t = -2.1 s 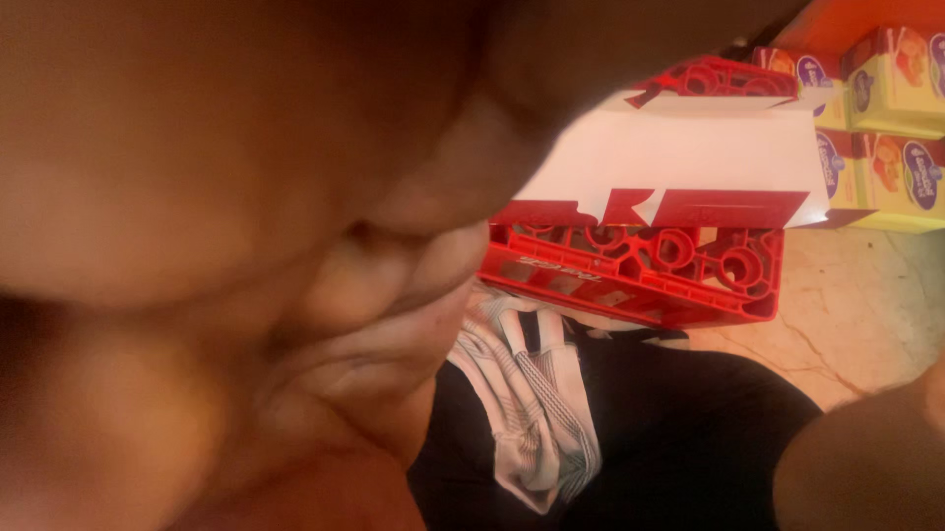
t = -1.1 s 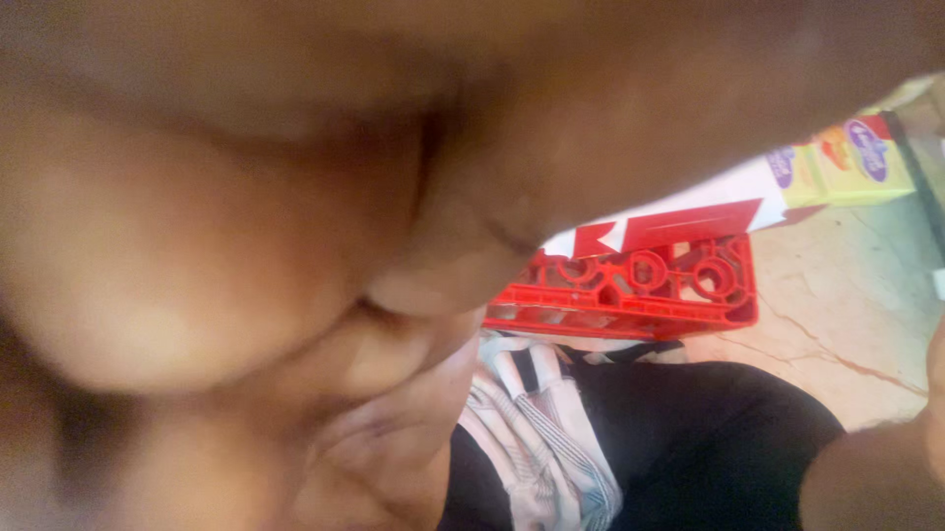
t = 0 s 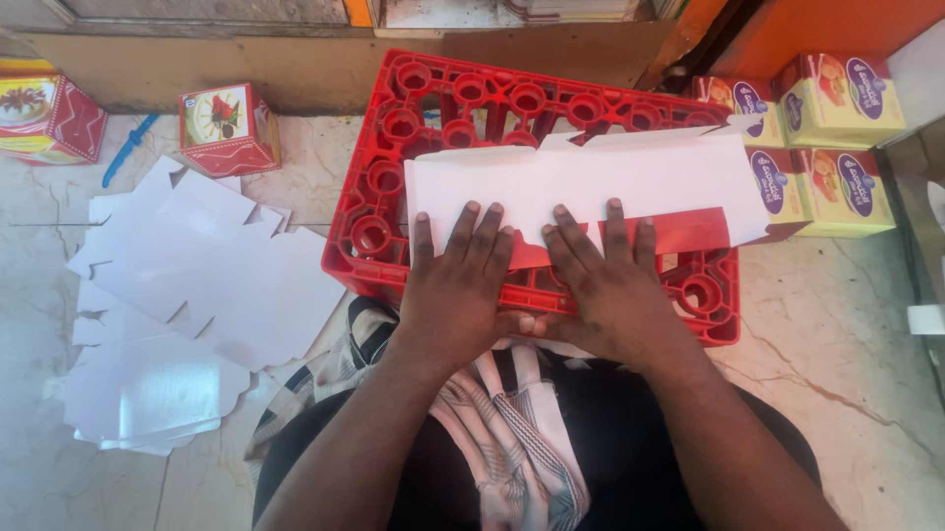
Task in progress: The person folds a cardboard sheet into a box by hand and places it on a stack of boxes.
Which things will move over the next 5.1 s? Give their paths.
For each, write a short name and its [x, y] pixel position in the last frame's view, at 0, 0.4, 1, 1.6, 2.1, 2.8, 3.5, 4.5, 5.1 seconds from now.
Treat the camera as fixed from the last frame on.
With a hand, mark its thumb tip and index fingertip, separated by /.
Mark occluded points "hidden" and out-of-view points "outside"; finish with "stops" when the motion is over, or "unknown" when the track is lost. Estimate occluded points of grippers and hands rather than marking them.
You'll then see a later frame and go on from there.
red and yellow printed cardboard box with white inside: [583, 192] [582, 193] [574, 201] [518, 266] [530, 271] [504, 311] [605, 239] [526, 242] [567, 247]
left hand: [530, 327]/[504, 229] [530, 315]/[512, 233] [428, 237]/[391, 212] [499, 262]/[476, 220] [497, 245]/[502, 252] [499, 291]/[525, 246] [474, 235]/[486, 219] [440, 224]/[425, 187] [495, 288]/[493, 239]
right hand: [532, 329]/[552, 226] [531, 316]/[552, 227] [603, 271]/[630, 228] [490, 391]/[482, 362] [505, 311]/[512, 208] [531, 274]/[541, 227] [790, 196]/[741, 222] [581, 261]/[600, 250] [590, 299]/[634, 217]

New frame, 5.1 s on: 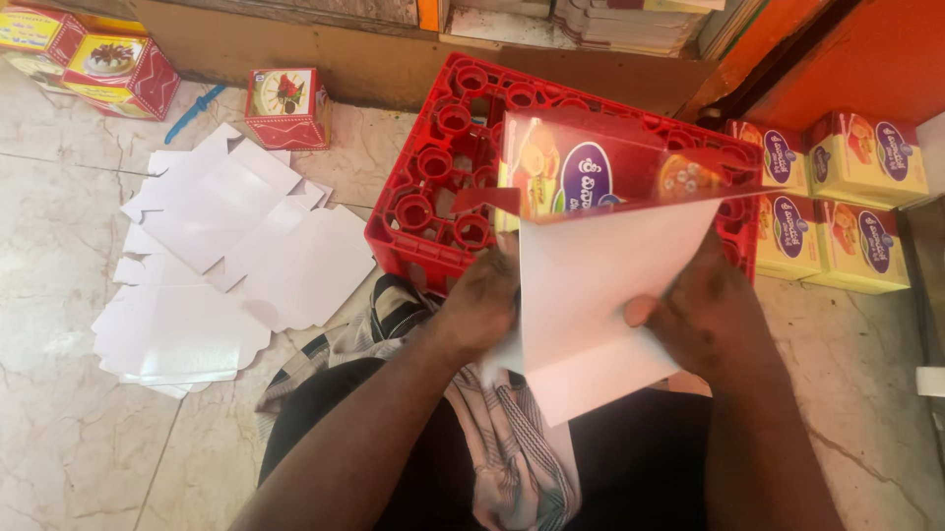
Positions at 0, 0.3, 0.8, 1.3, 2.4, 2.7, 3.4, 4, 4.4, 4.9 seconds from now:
red and yellow printed cardboard box with white inside: [605, 251] [618, 253] [526, 229] [556, 236] [506, 226] [499, 228] [529, 190] [516, 206] [534, 222] [546, 261]
left hand: [533, 280]/[535, 237] [565, 300]/[562, 324] [576, 294]/[570, 289] [513, 220]/[442, 151] [417, 206]/[392, 182] [462, 231]/[429, 198] [573, 288]/[571, 266] [548, 306]/[560, 273] [562, 320]/[545, 303] [597, 405]/[603, 369]
right hand: [619, 304]/[670, 233] [611, 330]/[632, 281] [628, 335]/[646, 305] [643, 267]/[667, 231] [573, 359]/[572, 247] [620, 284]/[602, 252] [672, 306]/[673, 285] [621, 301]/[619, 292] [644, 295]/[627, 270] [651, 261]/[662, 242]

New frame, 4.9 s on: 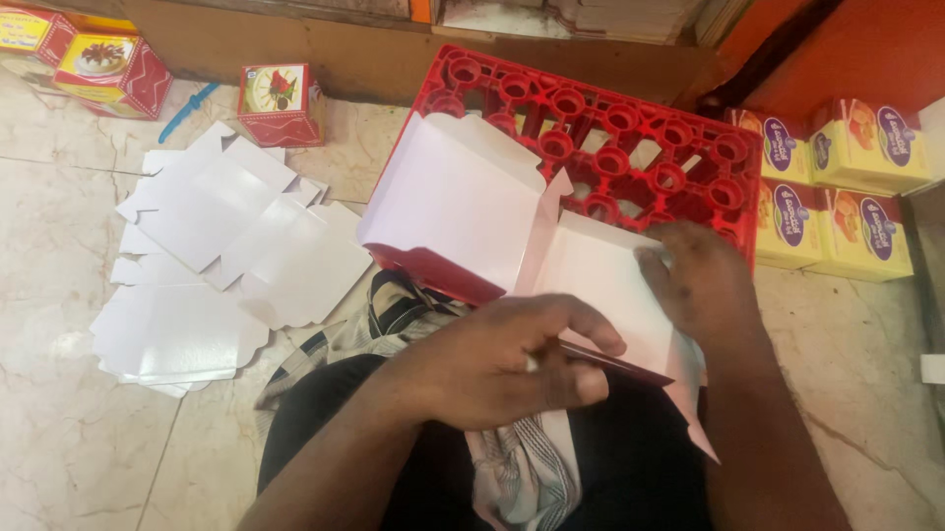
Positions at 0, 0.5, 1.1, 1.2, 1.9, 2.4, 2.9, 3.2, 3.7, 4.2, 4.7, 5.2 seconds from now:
red and yellow printed cardboard box with white inside: [539, 251] [515, 305] [519, 309] [519, 312] [438, 227] [485, 219] [511, 213] [535, 205] [602, 183] [659, 166] [660, 163] [654, 159]
left hand: [585, 389]/[593, 354] [492, 239]/[477, 203] [512, 271]/[534, 250] [512, 274]/[531, 248] [574, 302]/[547, 239] [559, 289]/[535, 231] [587, 319]/[593, 257] [585, 323]/[582, 259] [577, 322]/[580, 259] [542, 271]/[537, 255] [530, 275]/[535, 246] [536, 287]/[542, 255]
right hand: [645, 250]/[656, 232] [617, 263]/[606, 256] [612, 269]/[603, 262] [606, 270]/[595, 265] [633, 289]/[629, 267] [667, 499]/[609, 467] [592, 275]/[616, 213] [591, 283]/[592, 222] [625, 240]/[628, 201] [670, 221]/[678, 195] [602, 240]/[642, 213] [591, 260]/[659, 217]

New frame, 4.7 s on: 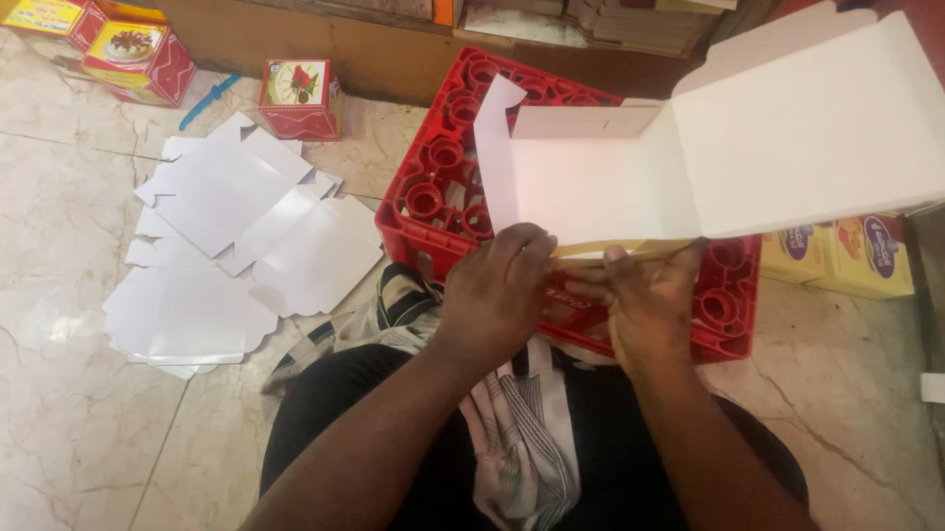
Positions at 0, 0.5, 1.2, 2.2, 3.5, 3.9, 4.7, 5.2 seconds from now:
red and yellow printed cardboard box with white inside: [672, 162] [666, 159] [658, 159] [624, 164] [525, 153] [552, 151] [526, 163] [552, 178]
left hand: [541, 269]/[547, 239] [547, 281]/[554, 249] [550, 280]/[541, 273] [487, 211]/[490, 208] [532, 251]/[456, 196] [542, 265]/[476, 194] [551, 255]/[507, 221] [531, 232]/[477, 218]
right hand: [613, 238]/[652, 213] [601, 257]/[668, 218] [591, 255]/[644, 212] [676, 241]/[644, 203] [584, 268]/[599, 270] [572, 276]/[582, 272] [601, 239]/[654, 192] [617, 242]/[699, 212]

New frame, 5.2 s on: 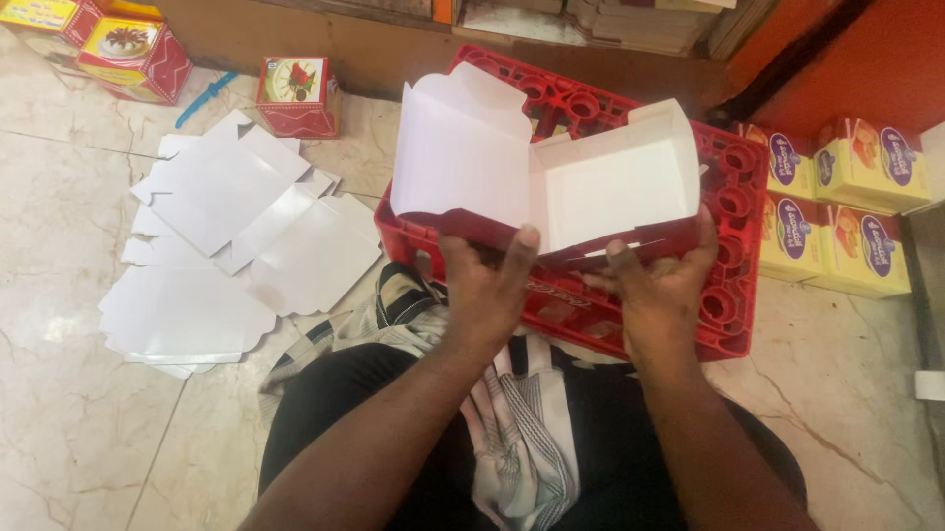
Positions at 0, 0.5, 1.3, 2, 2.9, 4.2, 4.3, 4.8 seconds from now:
red and yellow printed cardboard box with white inside: [554, 177] [608, 176] [585, 183] [576, 184] [571, 200] [570, 193] [578, 191] [631, 231]
left hand: [533, 231]/[479, 217] [581, 283]/[549, 206] [535, 254]/[525, 214] [553, 254]/[563, 225] [561, 260]/[561, 223] [544, 249]/[530, 226] [531, 245]/[531, 220] [591, 252]/[575, 193]
right hand: [618, 242]/[699, 212] [599, 256]/[691, 215] [566, 280]/[638, 223] [578, 286]/[592, 280] [640, 252]/[647, 222] [628, 250]/[645, 220] [669, 239]/[679, 210] [656, 298]/[666, 172]

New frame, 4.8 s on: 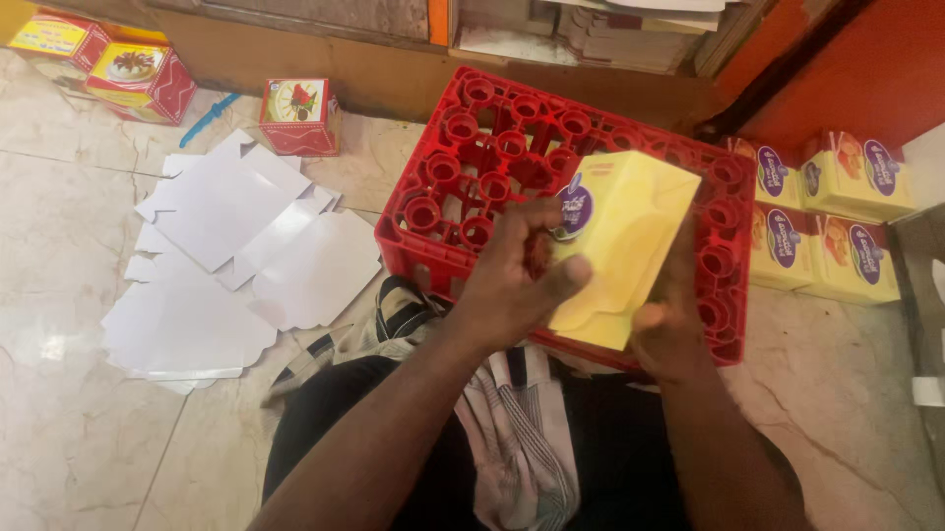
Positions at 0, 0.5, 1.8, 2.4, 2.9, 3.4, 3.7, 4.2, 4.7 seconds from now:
red and yellow printed cardboard box with white inside: [620, 248] [612, 258] [624, 214] [642, 213] [621, 226] [609, 231] [610, 231] [617, 231] [669, 227]
left hand: [583, 268]/[566, 212] [600, 269]/[581, 186] [587, 301]/[652, 241] [602, 293]/[619, 228] [626, 291]/[581, 227] [593, 270]/[576, 198] [599, 272]/[577, 195] [587, 257]/[606, 243] [617, 276]/[588, 215]
right hand: [645, 312]/[652, 191] [619, 324]/[668, 206] [621, 287]/[728, 205] [659, 265]/[762, 204] [611, 294]/[714, 214] [609, 302]/[698, 219] [607, 307]/[693, 217] [594, 291]/[688, 205] [711, 264]/[691, 214]

